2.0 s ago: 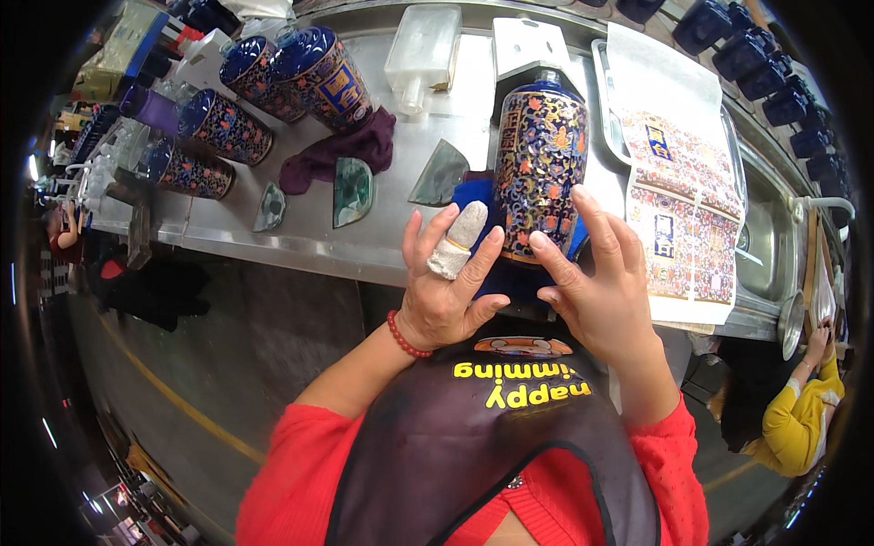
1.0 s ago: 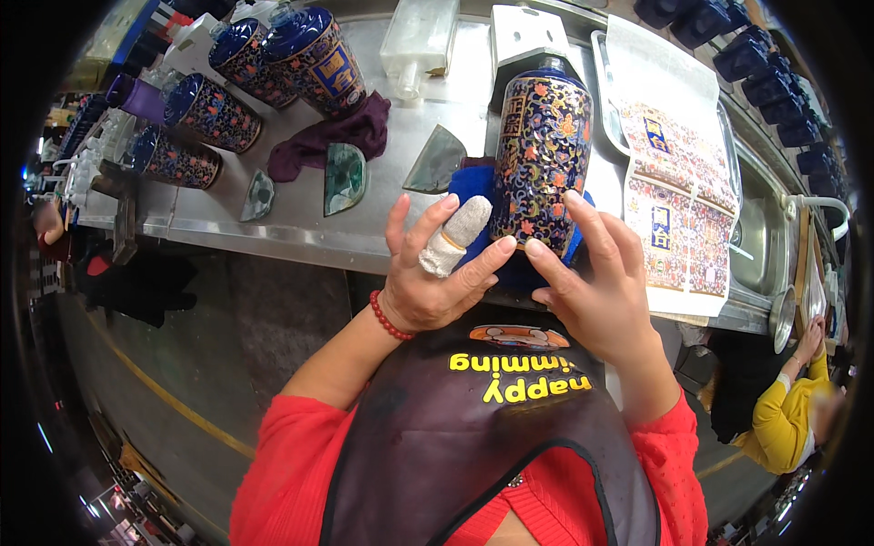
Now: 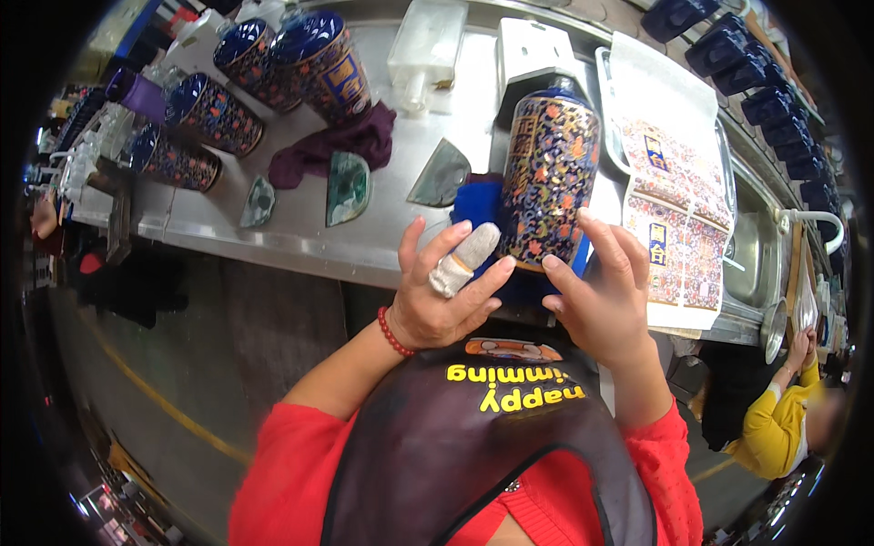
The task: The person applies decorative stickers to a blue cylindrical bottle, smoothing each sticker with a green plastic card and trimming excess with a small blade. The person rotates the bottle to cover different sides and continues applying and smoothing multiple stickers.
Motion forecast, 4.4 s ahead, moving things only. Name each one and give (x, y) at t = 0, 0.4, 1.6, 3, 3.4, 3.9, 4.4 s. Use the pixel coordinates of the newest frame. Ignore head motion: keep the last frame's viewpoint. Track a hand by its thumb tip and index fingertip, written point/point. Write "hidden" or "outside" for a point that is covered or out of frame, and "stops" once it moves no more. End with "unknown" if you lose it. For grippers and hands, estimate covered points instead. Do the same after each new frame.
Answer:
left hand: (490, 298)/(504, 264) (532, 271)/(524, 182) (568, 203)/(536, 101) (564, 231)/(564, 109) (561, 230)/(566, 113) (561, 235)/(568, 119) (556, 233)/(567, 127)
right hand: (547, 292)/(549, 253) (553, 265)/(567, 209) (555, 204)/(587, 140) (555, 231)/(582, 167) (551, 233)/(574, 171) (551, 241)/(576, 177) (545, 256)/(567, 191)

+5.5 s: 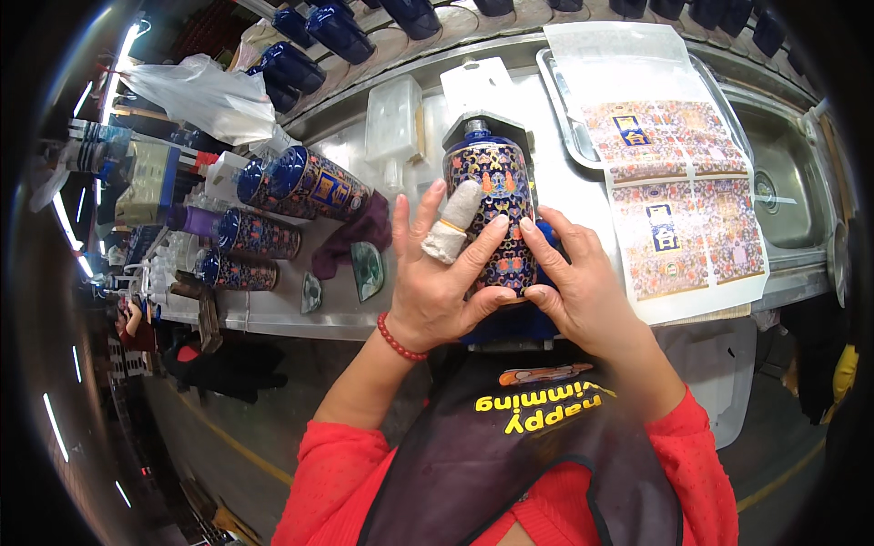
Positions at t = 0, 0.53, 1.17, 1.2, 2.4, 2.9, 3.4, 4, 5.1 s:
dark scraper card with white edge: hidden hidden (580, 264) (582, 267) (565, 280) (562, 264) (525, 309) (546, 296) (521, 302)
left hand: (516, 294)/(499, 221) (509, 332)/(506, 272) (503, 344)/(504, 296) (504, 345)/(505, 296) (515, 331)/(497, 265) (519, 351)/(528, 318) (500, 303)/(467, 237) (504, 294)/(475, 218) (512, 312)/(474, 229)
right hand: (526, 291)/(521, 225) (527, 312)/(522, 246) (560, 291)/(565, 232) (566, 286)/(572, 227) (564, 270)/(555, 255) (556, 262)/(554, 239) (548, 320)/(531, 309) (566, 301)/(547, 292) (545, 326)/(526, 309)

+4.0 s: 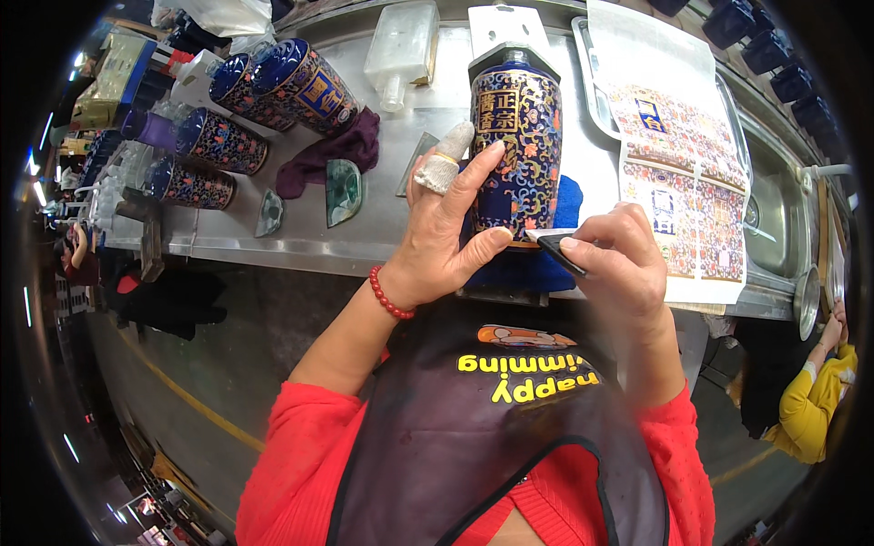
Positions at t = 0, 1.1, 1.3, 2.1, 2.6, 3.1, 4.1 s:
dark scraper card with white edge: (559, 248) (532, 249) (535, 266) (591, 240) (592, 234) (596, 239) (586, 246)
left hand: (512, 237)/(497, 149) (513, 260)/(495, 160) (503, 250)/(488, 156) (512, 265)/(549, 247) (505, 278)/(545, 251) (471, 273)/(496, 263) (485, 264)/(496, 241)
right hand: (574, 258)/(566, 243) (550, 280)/(540, 258) (542, 292)/(535, 273) (580, 253)/(592, 227) (583, 246)/(593, 221) (587, 249)/(596, 227) (579, 252)/(586, 229)

